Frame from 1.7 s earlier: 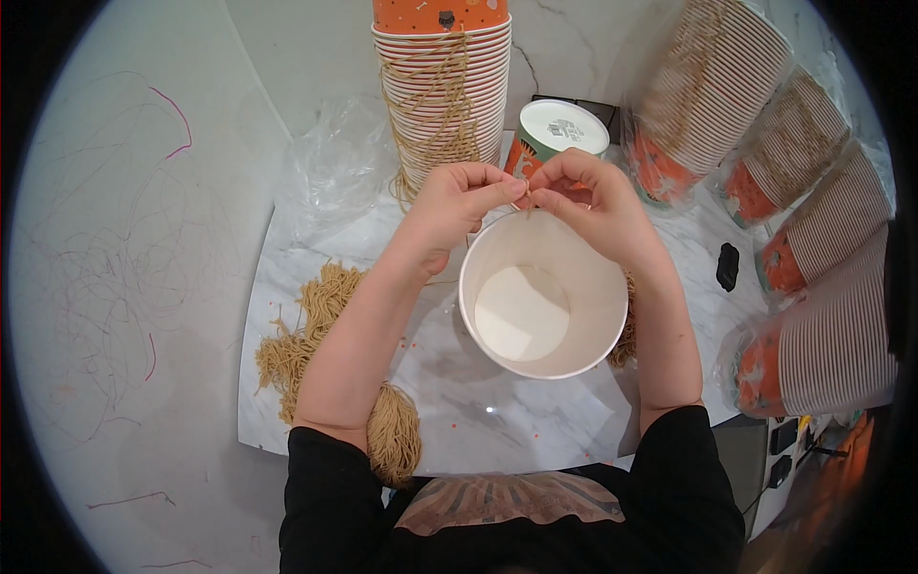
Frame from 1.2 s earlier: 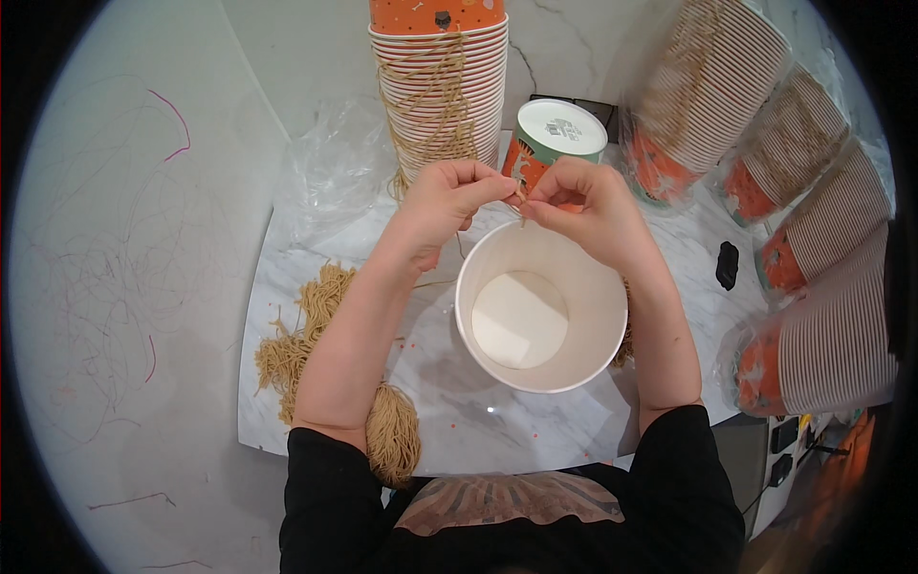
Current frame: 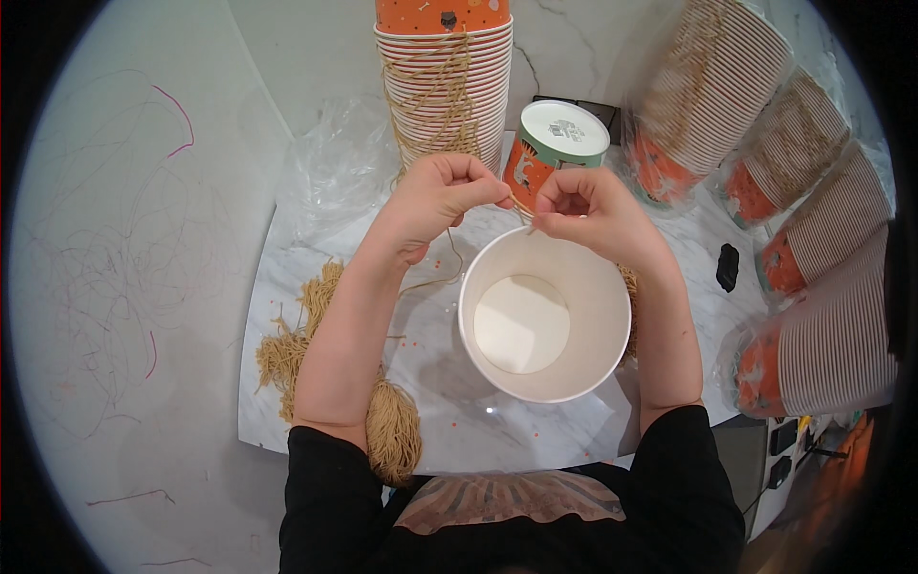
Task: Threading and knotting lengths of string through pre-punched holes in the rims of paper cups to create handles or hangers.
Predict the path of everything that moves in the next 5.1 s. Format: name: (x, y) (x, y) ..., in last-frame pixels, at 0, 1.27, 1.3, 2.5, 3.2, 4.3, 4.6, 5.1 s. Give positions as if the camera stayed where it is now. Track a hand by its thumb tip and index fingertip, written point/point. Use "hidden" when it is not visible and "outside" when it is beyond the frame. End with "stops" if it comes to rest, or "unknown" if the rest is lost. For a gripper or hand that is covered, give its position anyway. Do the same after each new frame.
orange paper cup with white interior: (544, 314) (528, 333) (528, 333) (499, 327) (493, 341) (501, 322) (498, 305) (498, 305)
right hand: (542, 223)/(548, 223) (519, 224)/(519, 225) (519, 225)/(518, 227) (507, 226)/(517, 216) (520, 222)/(525, 223) (525, 208)/(528, 208) (519, 190)/(517, 190) (518, 190)/(520, 186)

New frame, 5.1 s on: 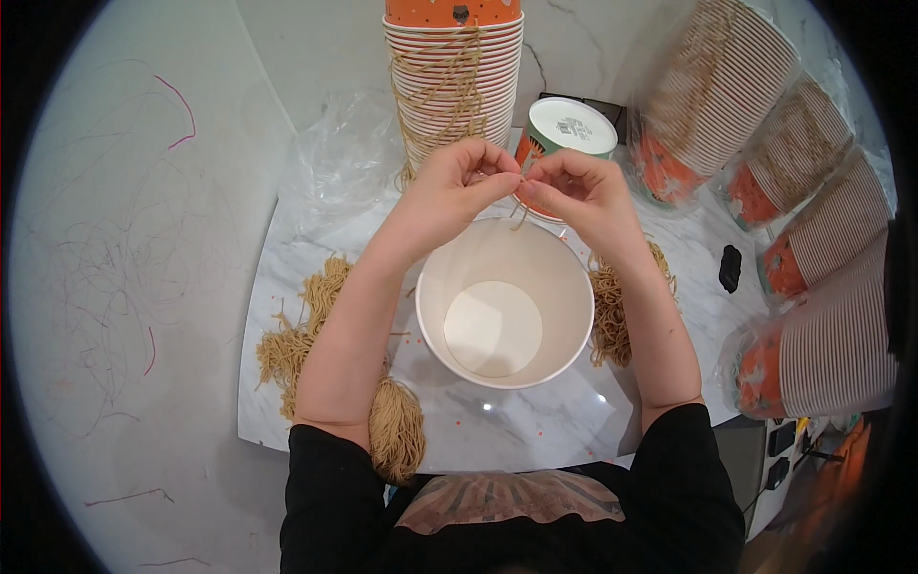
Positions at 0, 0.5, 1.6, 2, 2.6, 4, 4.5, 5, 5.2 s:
orange paper cup with white interior: (505, 303) (503, 304) (499, 305) (494, 322) (494, 333) (487, 263) stops
length of tan string: (521, 198) (502, 172) (470, 189) (464, 193) (494, 217) (573, 230) (562, 254) (533, 276) (540, 253)
left hand: (514, 180)/(511, 173) (487, 157)/(477, 139) (443, 149)/(436, 139) (436, 150)/(428, 141) (492, 181)/(486, 171) (456, 181)/(449, 161) (553, 228)/(554, 225) (543, 215)/(526, 241) (545, 207)/(534, 242)
right hand: (526, 187)/(528, 184) (525, 192)/(524, 192) (509, 209)/(497, 217) (503, 228)/(505, 237) (505, 198)/(486, 225) (667, 160)/(630, 121) (618, 207)/(583, 175) (543, 238)/(537, 200) (554, 230)/(554, 216)

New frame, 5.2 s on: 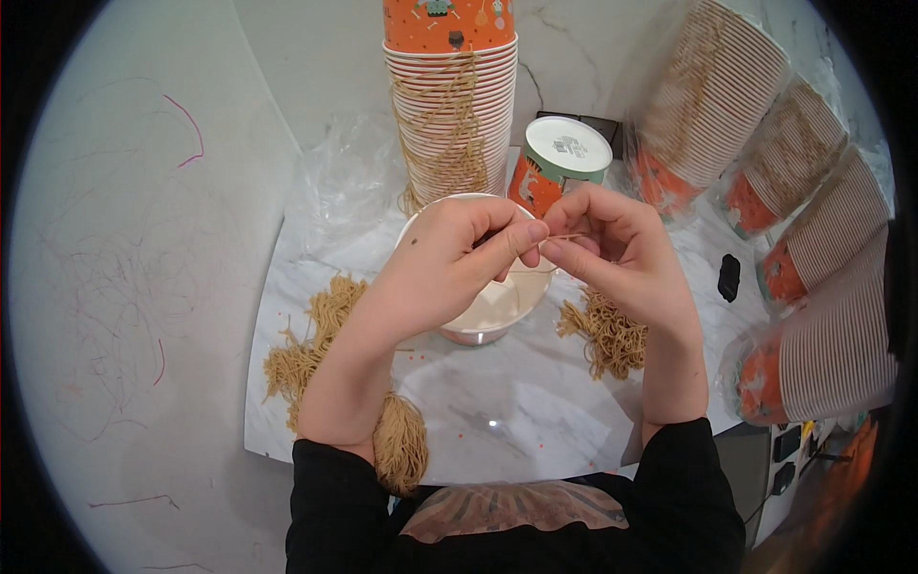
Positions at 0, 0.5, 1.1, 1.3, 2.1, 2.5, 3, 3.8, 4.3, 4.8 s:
orange paper cup with white interior: (480, 278) (480, 278) (480, 278) (480, 278) (555, 272) (548, 271) (555, 267) (557, 244) (556, 261) (546, 251)
length of tan string: (536, 271) (546, 270) (553, 260) (546, 250) (566, 252) (562, 250) (569, 250) (580, 220) (573, 207) (571, 204)
left hand: (540, 227)/(531, 261) (541, 227)/(536, 262) (540, 241)/(531, 265) (524, 310)/(519, 287) (531, 244)/(545, 190) (529, 242)/(545, 189) (537, 245)/(550, 204) (550, 218)/(545, 187) (551, 235)/(561, 185) (538, 217)/(560, 188)
right hand: (549, 249)/(550, 235) (564, 234)/(565, 228) (569, 238)/(575, 225) (619, 196)/(627, 189) (579, 244)/(588, 231) (575, 244)/(582, 231) (581, 233)/(590, 225) (589, 217)/(600, 208) (586, 211)/(594, 197) (583, 216)/(591, 201)

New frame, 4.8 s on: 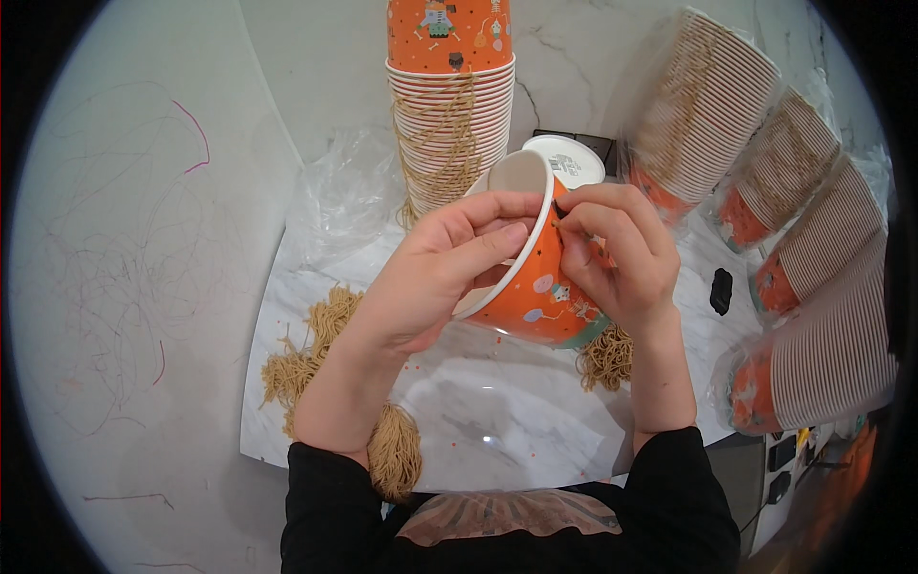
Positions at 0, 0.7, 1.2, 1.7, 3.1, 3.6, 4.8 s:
orange paper cup with white interior: (532, 263) (526, 268) (521, 272) (521, 286) (529, 294) (515, 325) (510, 323)
length of tan string: (558, 220) (555, 221) (553, 223) (545, 231) (535, 244) (450, 355) (514, 322)
left hand: (526, 231)/(548, 204) (528, 238)/(548, 205) (532, 238)/(546, 227) (530, 242)/(537, 239) (530, 229)/(534, 232) (513, 257)/(503, 241) (506, 243)/(497, 235)
right hand: (570, 230)/(576, 216) (565, 235)/(574, 220) (567, 233)/(573, 215) (565, 236)/(563, 220) (558, 241)/(558, 220) (540, 250)/(538, 239) (521, 227)/(518, 221)

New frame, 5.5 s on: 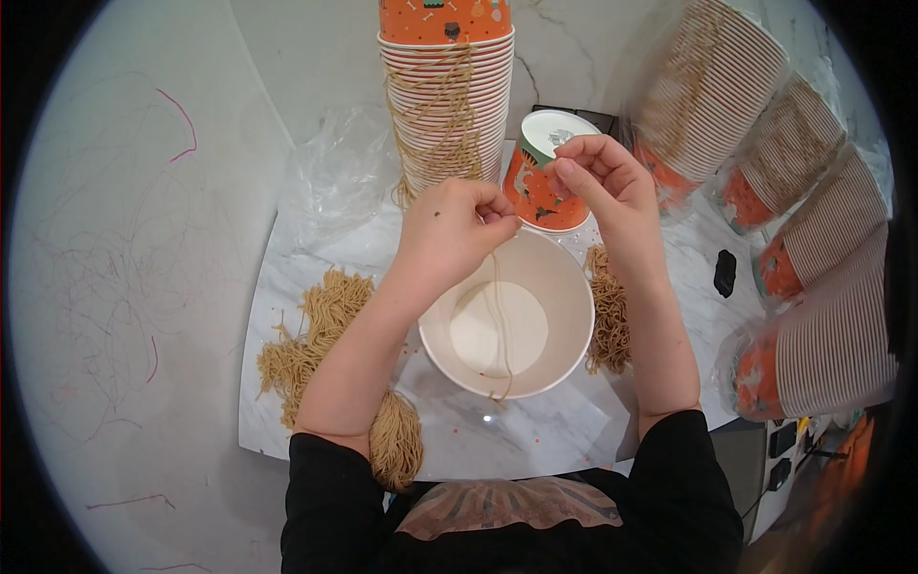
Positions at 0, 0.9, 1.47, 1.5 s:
length of tan string: (498, 297) (475, 299) (439, 299) (443, 299)
left hand: (510, 225)/(502, 221) (467, 233)/(462, 224) (489, 212)/(482, 213) (489, 214)/(482, 215)
right hand: (557, 169)/(556, 158) (519, 215)/(515, 211) stops

